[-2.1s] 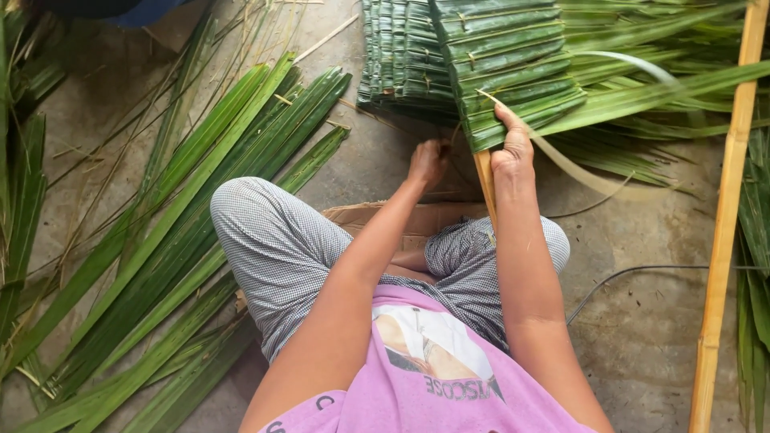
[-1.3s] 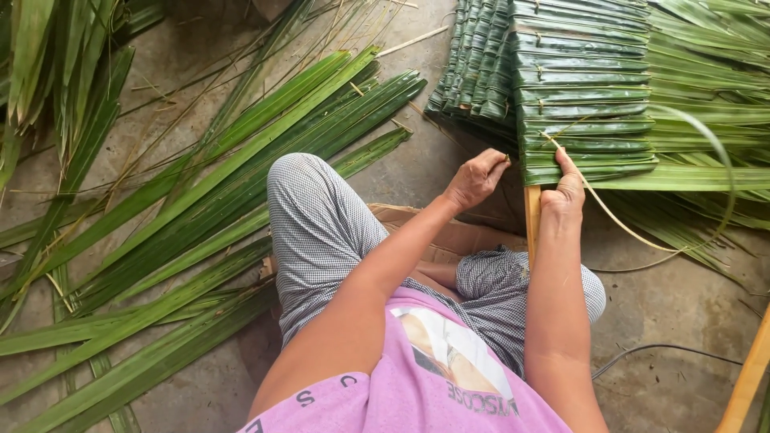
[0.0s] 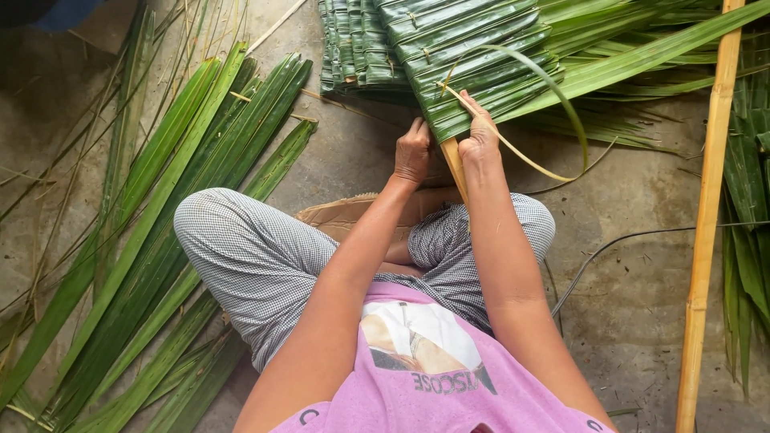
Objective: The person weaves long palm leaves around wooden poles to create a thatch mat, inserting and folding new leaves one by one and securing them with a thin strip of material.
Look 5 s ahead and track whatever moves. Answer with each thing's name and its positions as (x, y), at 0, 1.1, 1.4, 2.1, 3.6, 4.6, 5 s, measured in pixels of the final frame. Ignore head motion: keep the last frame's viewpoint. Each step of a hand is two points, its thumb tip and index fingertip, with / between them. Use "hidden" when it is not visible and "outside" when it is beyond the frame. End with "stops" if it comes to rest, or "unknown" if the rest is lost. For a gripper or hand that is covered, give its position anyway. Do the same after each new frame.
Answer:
thin binding strip: (581, 150) (576, 162) (579, 162) (563, 163) hidden (465, 38) (474, 48)
left hand: (428, 134)/(431, 128) (439, 127)/(439, 128) (442, 128)/(443, 131) (434, 112)/(434, 110) unknown
right hand: (462, 87)/(464, 94) (456, 85)/(465, 96) (453, 89)/(461, 94) (453, 87)/(463, 96) (456, 99)/(461, 101) (453, 100)/(461, 97) (455, 94)/(465, 105)

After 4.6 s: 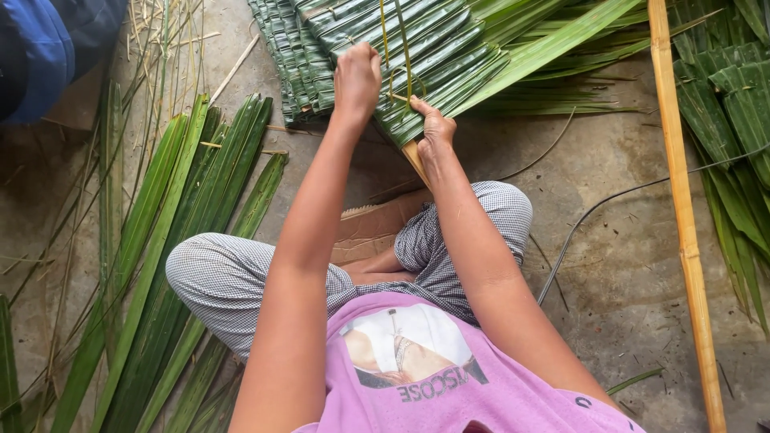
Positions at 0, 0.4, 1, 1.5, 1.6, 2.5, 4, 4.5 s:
palm thatch mat on wooden pole: (411, 60) (410, 55) (413, 50) (413, 60) (413, 61) (416, 56) (435, 32) (421, 36)
thin binding strip: (404, 42) (411, 50) (382, 41) (477, 114) (481, 120) (507, 99) (446, 51) (446, 51)
left hand: (379, 61)/(380, 65) (412, 111)/(409, 116) (435, 120)/(445, 93) (463, 158)/(475, 162) (464, 164)/(477, 168) (489, 186)/(487, 157) (444, 140)/(447, 147) (421, 140)/(424, 147)
right hand: (408, 102)/(415, 97) (409, 95)/(422, 104) (416, 103)/(428, 112) (408, 88)/(421, 98) (407, 89)/(420, 98) (413, 91)/(426, 101) (515, 276)/(528, 268) (473, 276)/(484, 269)

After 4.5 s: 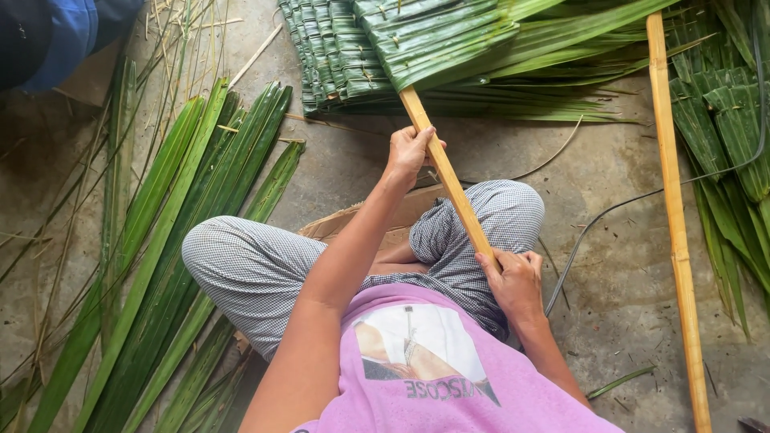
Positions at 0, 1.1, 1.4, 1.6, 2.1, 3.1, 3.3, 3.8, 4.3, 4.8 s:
palm thatch mat on wooden pole: (433, 30) (418, 36) (423, 35) (425, 35) stops
left hand: (432, 124)/(433, 132) (417, 129)/(418, 134) (421, 131)/(423, 136) (421, 133)/(423, 137) (386, 131)/(398, 139) (199, 177)/(197, 171) (179, 197)/(179, 190) (175, 195)/(173, 194) (194, 199)/(184, 196) (192, 201)/(176, 192)
right hand: (476, 255)/(486, 251) (455, 268)/(465, 259) (464, 272)/(471, 261) (478, 267)/(484, 261) (537, 309)/(533, 310) (500, 172)/(482, 168) (516, 152)/(493, 146) (524, 152)/(503, 143) stops

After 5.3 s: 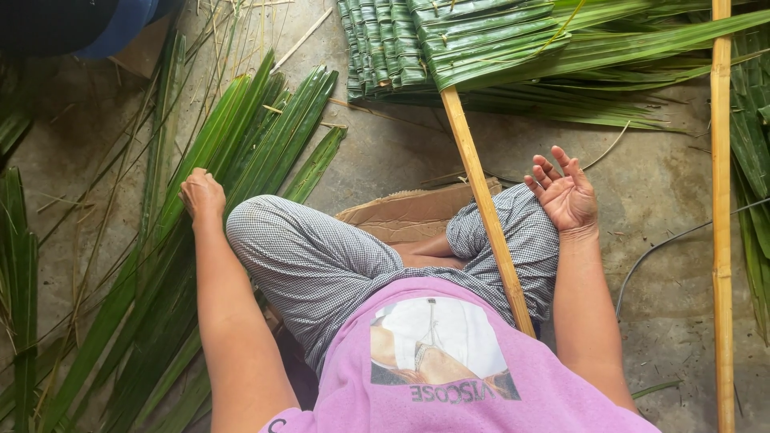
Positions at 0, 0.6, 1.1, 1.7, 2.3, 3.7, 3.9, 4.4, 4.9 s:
long green palm leaf: hidden (257, 158) (251, 162) (234, 183) (211, 183) (142, 219) (183, 185) (373, 132) (387, 102)
long green palm leaf: hidden hidden hidden hidden (204, 201) (143, 238) (177, 204) (365, 153) (387, 147)
left hand: (208, 173)/(209, 171) (261, 195)/(238, 171) (258, 190)/(239, 174) (239, 196)/(233, 179) (219, 178)/(224, 155) (148, 227)/(134, 199) (190, 194)/(200, 172) (371, 152)/(381, 138) (396, 121)/(403, 94)

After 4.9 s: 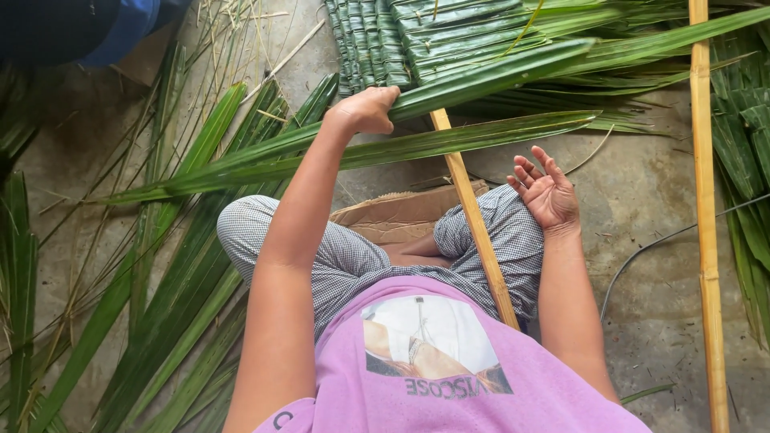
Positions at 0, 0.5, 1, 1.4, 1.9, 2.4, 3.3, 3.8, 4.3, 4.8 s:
long green palm leaf: (379, 111) (379, 122) (382, 122) (388, 136) (401, 143) (388, 133) (401, 150) (400, 151) (404, 130) (401, 124)
long green palm leaf: (373, 154) (373, 154) (385, 159) (399, 153) (406, 147) (401, 162) (407, 156) (405, 158) (407, 137) (404, 132)
left hand: (388, 129)/(395, 103) (394, 136)/(402, 109) (396, 140)/(404, 110) (425, 139)/(427, 116) (429, 141)/(427, 137) (428, 137)/(429, 123) (434, 141)/(445, 123) (437, 143)/(447, 125) (439, 127)/(439, 103) (433, 134)/(431, 103)
right hand: (552, 159)/(535, 148) (520, 158)/(512, 149) (516, 129)/(514, 128) (519, 148)/(521, 114) (500, 139)/(509, 119) (517, 142)/(498, 140) (493, 136)/(497, 145) (496, 127)/(496, 137) (499, 110)/(505, 124) (496, 95)/(501, 103)

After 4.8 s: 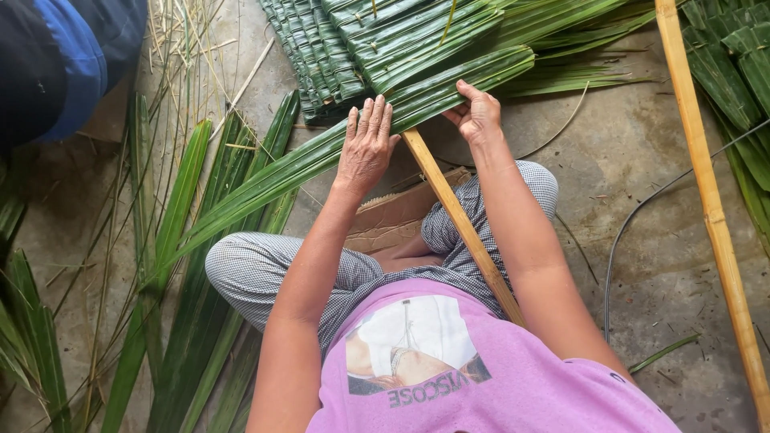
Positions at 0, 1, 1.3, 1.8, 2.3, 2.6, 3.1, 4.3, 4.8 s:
long green palm leaf: (367, 130) (361, 132) (353, 135) (397, 117) (409, 108) (415, 102) (441, 88) (466, 76) (476, 91)
long green palm leaf: (371, 137) (366, 139) (356, 142) (401, 123) (413, 114) (419, 108) (446, 95) (473, 81) (487, 95)
left hand: (399, 134)/(390, 104) (392, 121)/(384, 102) (372, 121)/(366, 124) (405, 96)/(384, 117) (396, 98)/(393, 109) (397, 96)/(398, 102) (404, 89)/(402, 95) stops
right hand: (458, 79)/(464, 86) (415, 93)/(430, 98) (416, 93)/(431, 99) (414, 95)/(430, 101) (412, 93)/(428, 100) (415, 94)/(428, 123) (448, 67)/(454, 86) (471, 48)/(475, 71) (484, 76)/(490, 82)

